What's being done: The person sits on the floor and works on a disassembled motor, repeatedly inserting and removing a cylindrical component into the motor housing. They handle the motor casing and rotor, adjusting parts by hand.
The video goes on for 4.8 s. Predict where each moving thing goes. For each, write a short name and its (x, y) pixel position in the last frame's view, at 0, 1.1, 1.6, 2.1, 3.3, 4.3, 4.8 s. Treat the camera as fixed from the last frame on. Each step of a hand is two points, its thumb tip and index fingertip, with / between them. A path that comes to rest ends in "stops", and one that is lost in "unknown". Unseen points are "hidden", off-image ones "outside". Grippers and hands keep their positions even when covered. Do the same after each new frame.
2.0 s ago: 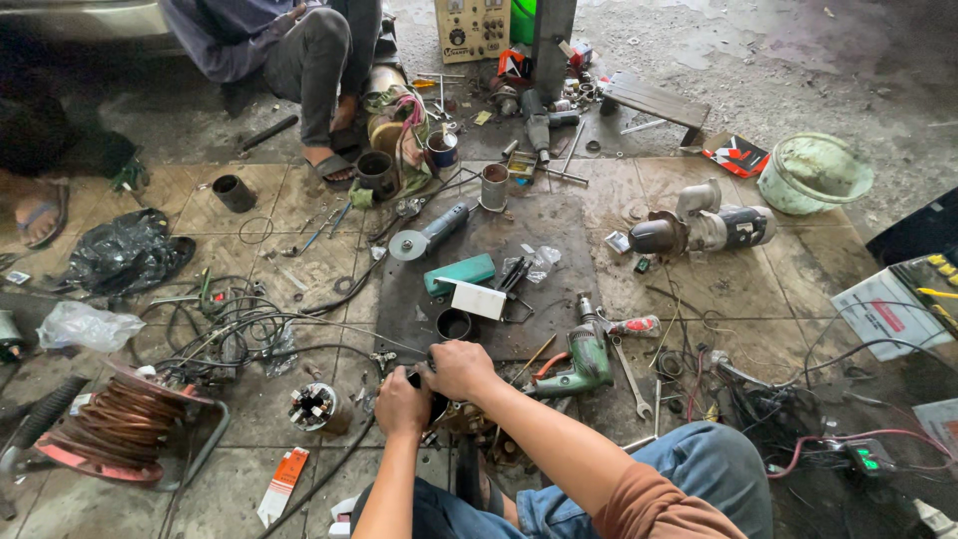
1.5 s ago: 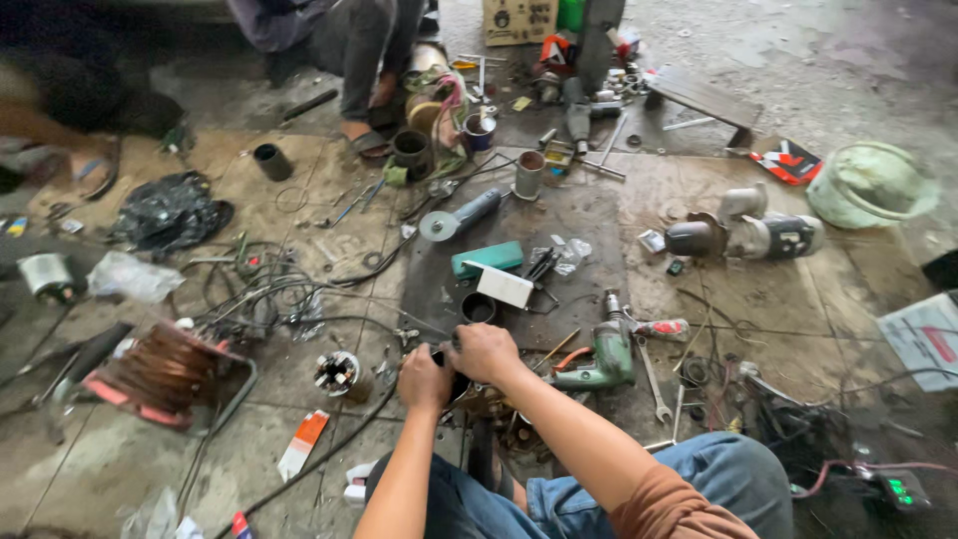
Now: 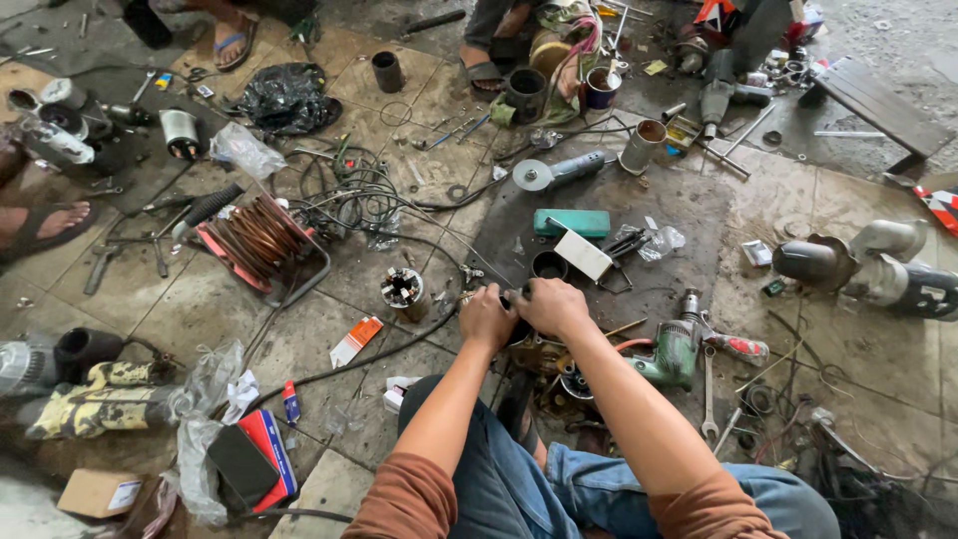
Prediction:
right hand: (509, 294)/(532, 292) (506, 289)/(529, 283) (504, 289)/(524, 286) (505, 289)/(528, 288) (505, 291)/(526, 287) (509, 251)/(524, 232) (501, 276)/(524, 279)

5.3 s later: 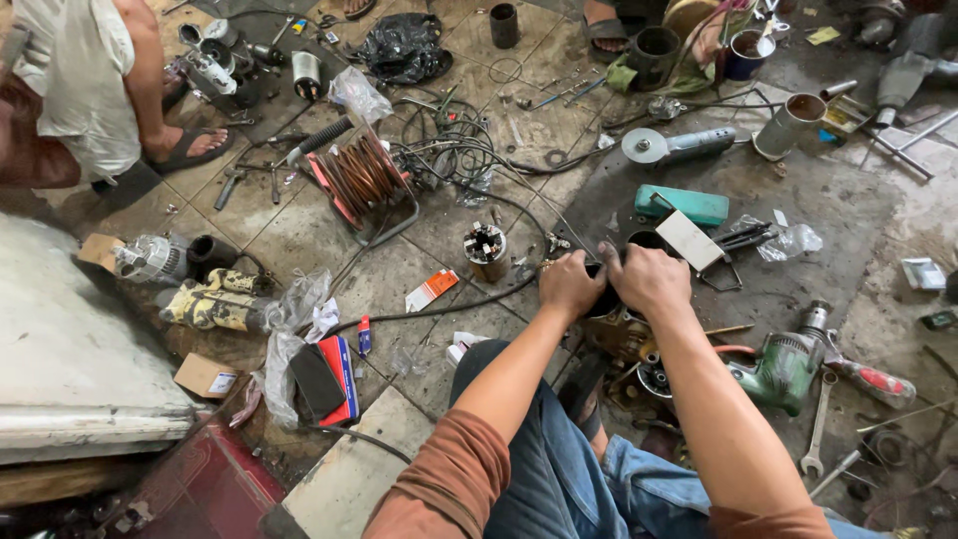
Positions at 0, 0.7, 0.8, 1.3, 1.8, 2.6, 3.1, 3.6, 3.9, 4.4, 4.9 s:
left hand: (609, 264)/(585, 264) (582, 247)/(571, 263) (536, 240)/(533, 261) (545, 284)/(504, 252) (525, 280)/(491, 238) (435, 241)/(466, 239) (438, 240)/(472, 245) (446, 231)/(473, 227) (455, 228)/(464, 224) (545, 260)/(554, 263) (584, 290)/(579, 277)
right hand: (603, 248)/(631, 265) (614, 246)/(635, 265) (618, 246)/(634, 265) (618, 246)/(631, 257) (616, 249)/(632, 251) (621, 241)/(629, 255) (620, 240)/(630, 252) (617, 243)/(631, 259) (616, 245)/(630, 260) (620, 246)/(635, 261) (679, 235)/(643, 248)

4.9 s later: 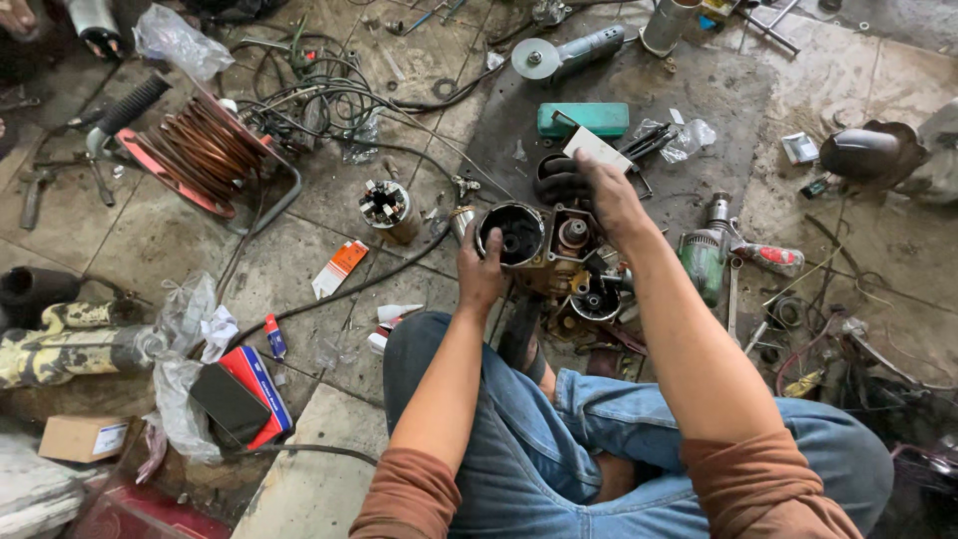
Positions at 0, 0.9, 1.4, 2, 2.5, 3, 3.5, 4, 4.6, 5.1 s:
cylindrical metal plunger with rod: (573, 232) (573, 232) (573, 232) (673, 189) (629, 280) (641, 287) (583, 323) (640, 280) (633, 249) hidden
left hand: (495, 229)/(488, 216) (470, 229)/(494, 228) (486, 236)/(495, 231) (486, 237)/(499, 232) (478, 238)/(495, 231) (445, 241)/(480, 245) (530, 285)/(533, 283) (530, 298)/(525, 293) (472, 242)/(486, 233) (473, 241)/(492, 236)
right hand: (580, 151)/(546, 171) (541, 309)/(563, 278) (625, 265)/(639, 247) (689, 183)/(693, 171) (608, 279)/(622, 258) (644, 275)/(640, 270) (564, 331)/(561, 315) (620, 274)/(615, 270) (616, 243)/(625, 228) (609, 324)/(607, 314)

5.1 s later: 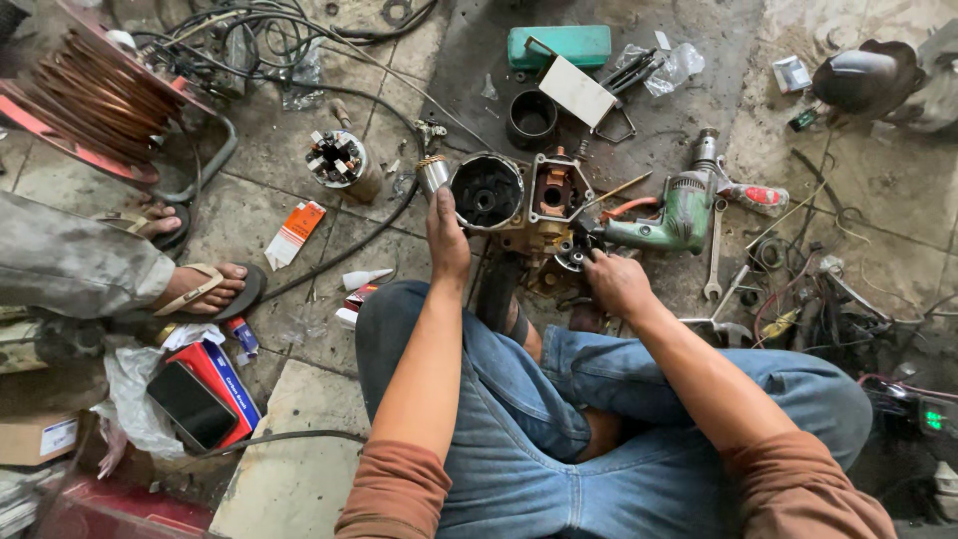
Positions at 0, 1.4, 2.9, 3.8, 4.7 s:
yellow motor end cover: (573, 250) (488, 188) (482, 183) (488, 180) (488, 156)
cylindrical metal plunger with rod: hidden (609, 147) hidden (712, 245) (821, 303)
yellow metal motor housing: (516, 201) (535, 209) (515, 226) (532, 203) (525, 186)
left hand: (439, 192)/(461, 185) (525, 221)/(450, 158) (522, 221)/(448, 157) (403, 181)/(412, 176) (521, 173)/(501, 118)
right hand: (589, 274)/(586, 263) (577, 142)/(577, 132) (485, 177)/(499, 146) (684, 231)/(688, 211) (801, 322)/(810, 290)

